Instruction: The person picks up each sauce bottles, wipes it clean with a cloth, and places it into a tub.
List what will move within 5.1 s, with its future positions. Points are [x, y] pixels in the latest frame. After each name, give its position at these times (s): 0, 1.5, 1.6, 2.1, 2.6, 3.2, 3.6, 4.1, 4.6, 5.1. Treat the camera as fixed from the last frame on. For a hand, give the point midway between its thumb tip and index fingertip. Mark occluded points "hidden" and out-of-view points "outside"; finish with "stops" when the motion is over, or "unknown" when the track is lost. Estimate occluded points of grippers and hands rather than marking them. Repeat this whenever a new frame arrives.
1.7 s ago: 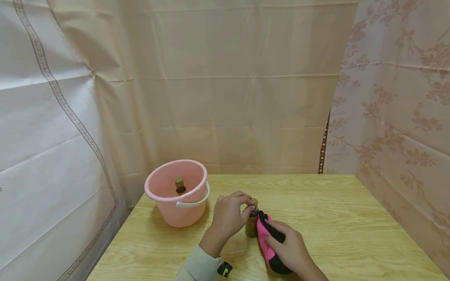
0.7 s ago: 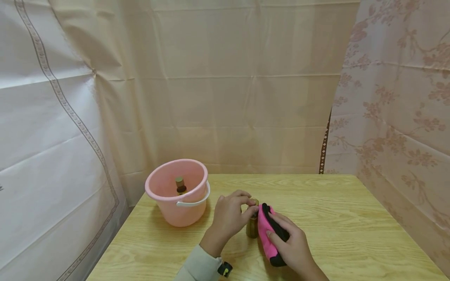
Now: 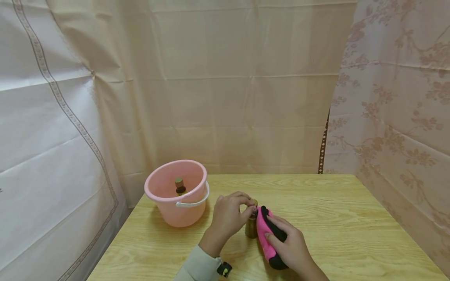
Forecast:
small brown sauce bottle: [252, 222] [251, 223] [252, 223] [250, 222] [246, 221] [246, 216] [239, 208] [230, 190] [213, 164] [191, 154]
left hand: [256, 207] [256, 208] [256, 208] [254, 207] [251, 206] [253, 202] [247, 195] [239, 178] [221, 153] [195, 139]

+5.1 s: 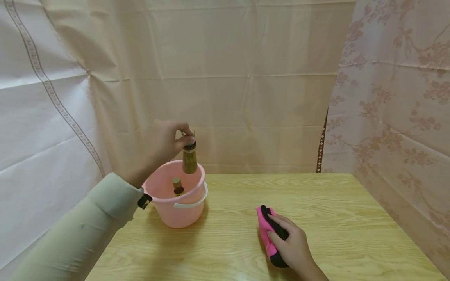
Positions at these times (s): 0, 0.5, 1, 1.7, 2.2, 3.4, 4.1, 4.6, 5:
small brown sauce bottle: [189, 155] [172, 158] [166, 172] [165, 187] [165, 193] [166, 195] stops
left hand: [193, 139] [174, 138] [167, 153] [167, 169] [164, 182] [166, 189] [167, 193] stops

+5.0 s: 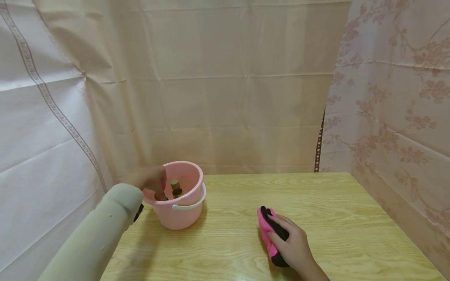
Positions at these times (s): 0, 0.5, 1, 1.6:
pink and black cloth: [272, 237] [279, 232] [298, 226] [308, 226]
left hand: [162, 195] [161, 186] [165, 177] [183, 185]
right hand: [268, 223] [274, 218] [292, 213] [301, 214]

